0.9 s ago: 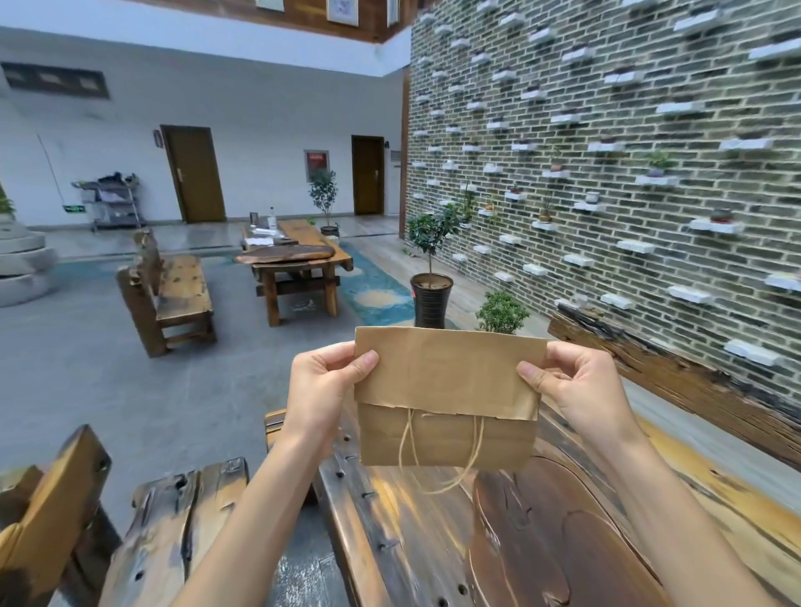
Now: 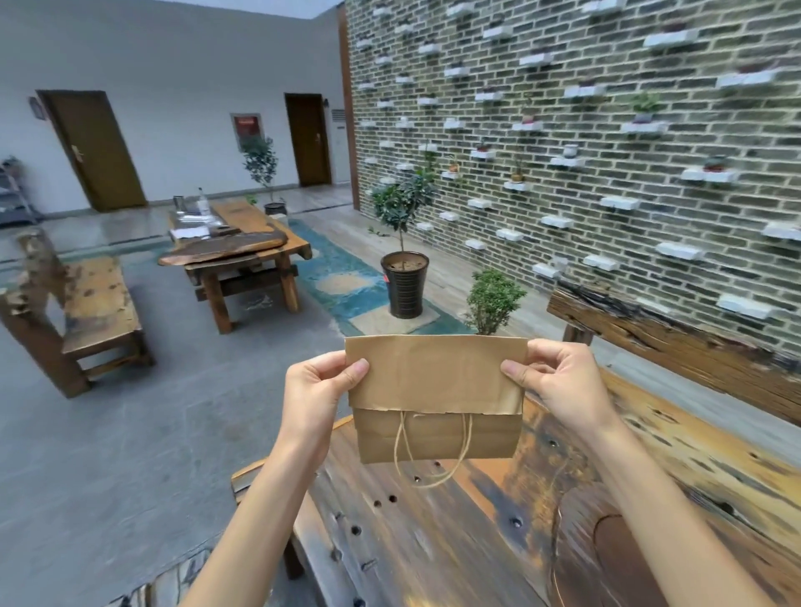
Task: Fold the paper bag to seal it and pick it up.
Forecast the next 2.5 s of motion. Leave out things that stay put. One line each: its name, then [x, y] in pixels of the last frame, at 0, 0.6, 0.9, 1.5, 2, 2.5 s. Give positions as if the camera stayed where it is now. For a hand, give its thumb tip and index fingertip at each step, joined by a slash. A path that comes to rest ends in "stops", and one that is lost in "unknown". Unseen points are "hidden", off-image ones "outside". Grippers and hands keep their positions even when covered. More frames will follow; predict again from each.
brown paper bag: [437, 398] [427, 350] [435, 375] [439, 429] [442, 448] [443, 460]
left hand: [368, 364]/[376, 355] [396, 323]/[401, 322] [416, 345]/[412, 351] [420, 411]/[405, 402] [419, 432]/[414, 426] [421, 438]/[423, 438]
right hand: [502, 367]/[519, 373] [475, 344]/[477, 347] [479, 380]/[478, 374] [468, 454]/[468, 446] [469, 481]/[469, 469] [464, 488]/[467, 480]

